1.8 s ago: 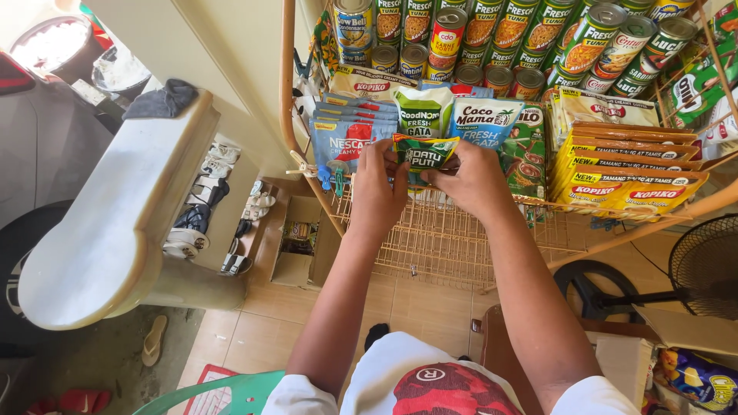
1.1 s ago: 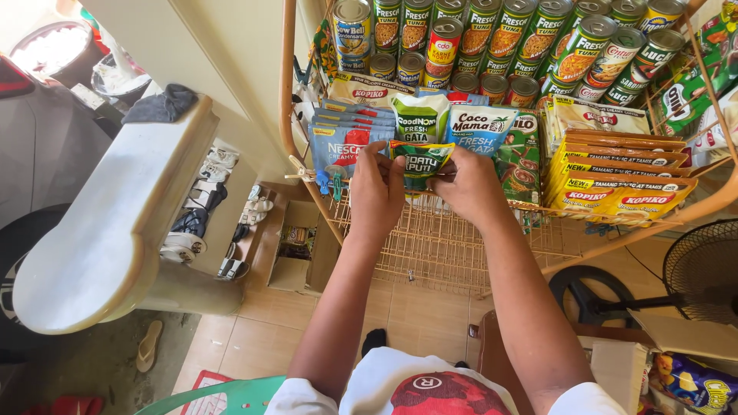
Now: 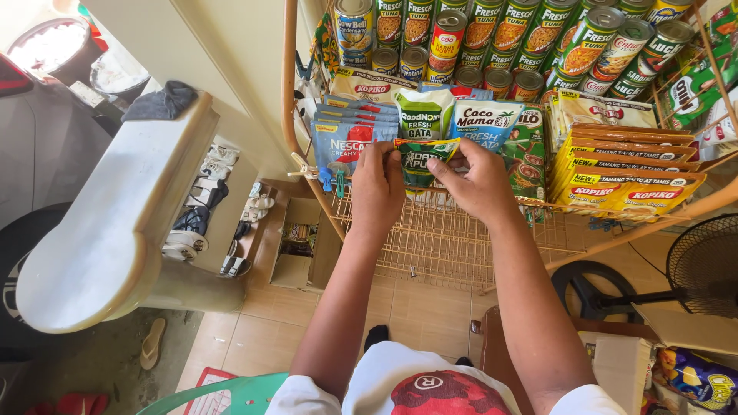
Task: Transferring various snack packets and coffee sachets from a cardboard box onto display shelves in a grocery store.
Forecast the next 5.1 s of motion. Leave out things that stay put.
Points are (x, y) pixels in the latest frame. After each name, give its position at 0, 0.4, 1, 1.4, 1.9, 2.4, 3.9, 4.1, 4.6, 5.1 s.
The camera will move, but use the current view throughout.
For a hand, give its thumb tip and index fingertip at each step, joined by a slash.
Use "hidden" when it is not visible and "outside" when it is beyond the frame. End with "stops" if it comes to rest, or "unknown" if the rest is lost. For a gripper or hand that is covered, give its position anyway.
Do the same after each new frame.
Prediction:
left hand: (396, 152)/(390, 146) (393, 143)/(392, 149) (390, 151)/(383, 149) (407, 182)/(396, 173) (449, 233)/(445, 218) (468, 240)/(468, 231) outside outside outside outside
right hand: (430, 163)/(441, 158) (440, 152)/(442, 161) (444, 151)/(446, 157) (465, 169)/(477, 153) (472, 235)/(472, 227) (488, 248)/(488, 243) outside outside outside outside

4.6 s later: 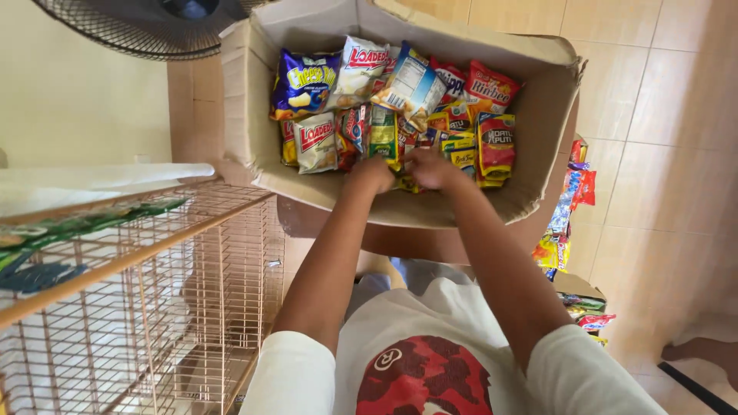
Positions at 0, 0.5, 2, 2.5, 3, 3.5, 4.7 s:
blue and white Coco Mama pouch: hidden hidden (501, 127) (495, 136) (489, 147) (481, 160) (195, 373)
red and yellow Datu Puti sachets: (496, 146) (496, 146) (451, 143) (441, 160) (446, 161) hidden (364, 339)
left hand: (385, 179)/(381, 173) (388, 171)/(379, 167) (467, 182)/(456, 167) (417, 181)/(400, 169) (421, 178)/(413, 176) (485, 196)/(472, 162) (251, 389)/(232, 373)
right hand: (407, 170)/(404, 162) (398, 159)/(401, 153) (454, 168)/(458, 142) (477, 149)/(486, 102) (482, 138)/(484, 132) (492, 140)/(497, 135) (152, 375)/(156, 371)

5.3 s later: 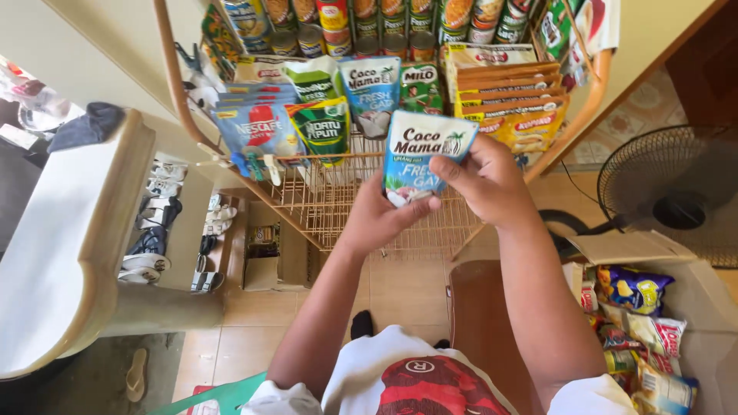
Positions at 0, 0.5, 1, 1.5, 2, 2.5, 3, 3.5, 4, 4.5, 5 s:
green Datu Puti pouch: (323, 127) (315, 121) (308, 115) (332, 122) (326, 128) (330, 127) (330, 129) (329, 129) (309, 137) (309, 137) hidden
blue and white Coco Mama pouch: (422, 159) (374, 107) (371, 121) (377, 118) (370, 122) (372, 122) (370, 123) (370, 122) (370, 122) (370, 122) hidden
left hand: (436, 207)/(428, 185) (347, 102)/(336, 93) (339, 114)/(323, 90) (332, 130)/(310, 113) (328, 135)/(318, 141) (327, 135)/(321, 144) (328, 136)/(320, 146) (330, 138)/(324, 147) (510, 289)/(520, 271) (627, 387)/(636, 384) (625, 393)/(612, 385)
right hand: (437, 162)/(430, 141) (383, 99)/(382, 93) (373, 111)/(375, 103) (376, 115)/(383, 107) (372, 128)/(381, 113) (376, 123)/(386, 114) (377, 119)/(389, 100) (419, 207)/(420, 201) (512, 302)/(512, 297) (592, 402)/(590, 399) outside/(632, 409)

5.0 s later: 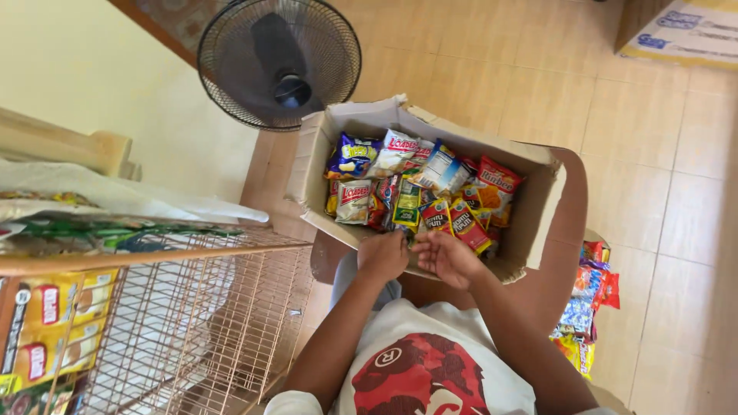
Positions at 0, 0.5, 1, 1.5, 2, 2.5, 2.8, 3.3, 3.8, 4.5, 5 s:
red and yellow Datu Puti sachets: (454, 221) (454, 221) (448, 226) (413, 217) (419, 216) (426, 219) (428, 225) (477, 206) (483, 205) (470, 204) (470, 204)
yellow and green seasoning sachets: hidden hidden hidden (469, 221) (469, 221) (469, 221) (474, 211) (434, 203) (429, 209) (431, 218) (416, 193)
left hand: (404, 242)/(399, 244) (404, 242)/(401, 233) (414, 243)/(405, 235) (413, 241)/(410, 235) (413, 240)/(413, 220) (413, 240)/(415, 230) (413, 238)/(410, 230) (405, 214)/(399, 209) (410, 219)/(400, 211) (413, 230)/(401, 222) (402, 215)/(398, 205)
right hand: (429, 239)/(417, 243) (465, 224)/(471, 216) (450, 238)/(476, 223) (409, 250)/(415, 218) (413, 242)/(432, 219) (425, 231)/(442, 218) (450, 221)/(469, 215) (394, 204)/(421, 218) (465, 205)/(493, 224) (460, 214)/(461, 222) (452, 205)/(434, 211)

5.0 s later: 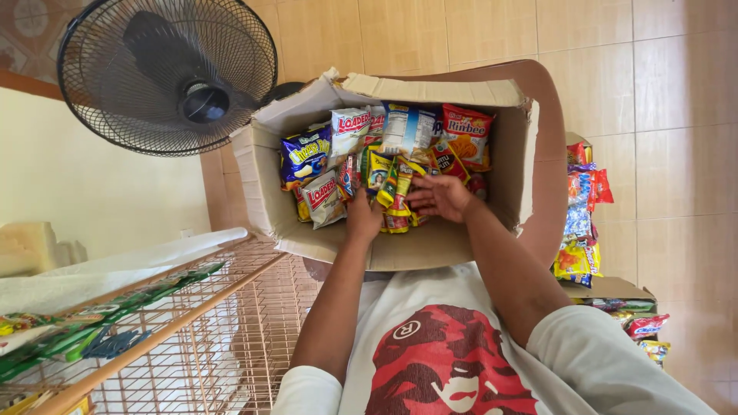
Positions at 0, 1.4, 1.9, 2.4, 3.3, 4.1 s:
blue and yellow Sweet Corn snack bag: (407, 131) (407, 131) (411, 129) (413, 176) (287, 369) outside
yellow and green seasoning sachets: (386, 180) (402, 223) stops
left hand: (379, 201)/(372, 192) (394, 207)/(388, 211) (388, 195)/(382, 196) (391, 189)/(387, 176) (292, 380)/(282, 363) outside
right hand: (429, 175)/(411, 184) (446, 170)/(454, 173) (412, 154)/(438, 129) (438, 198)/(419, 201) (316, 346)/(304, 330) outside

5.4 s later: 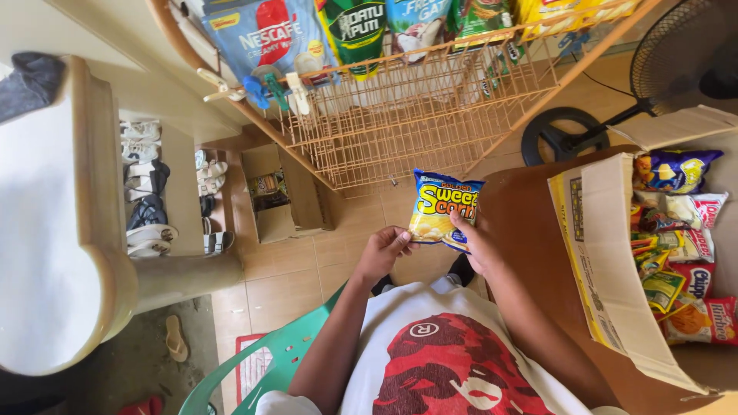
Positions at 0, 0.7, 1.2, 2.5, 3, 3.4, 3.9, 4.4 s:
blue and yellow Sweet Corn snack bag: (445, 210) (566, 201) outside (685, 261) hidden hidden hidden hidden
left hand: (408, 234)/(412, 240) (499, 218)/(500, 221) (617, 244)/(615, 234) (411, 236)/(414, 241) (347, 235)/(340, 236) (317, 238)/(299, 243) (309, 220)/(302, 225) (320, 220)/(318, 223)
right hand: (455, 215)/(450, 209) (569, 209)/(574, 195) outside (432, 220)/(431, 219) (365, 232)/(366, 231) (356, 247)/(357, 244) (349, 236)/(346, 226) (349, 233)/(346, 217)

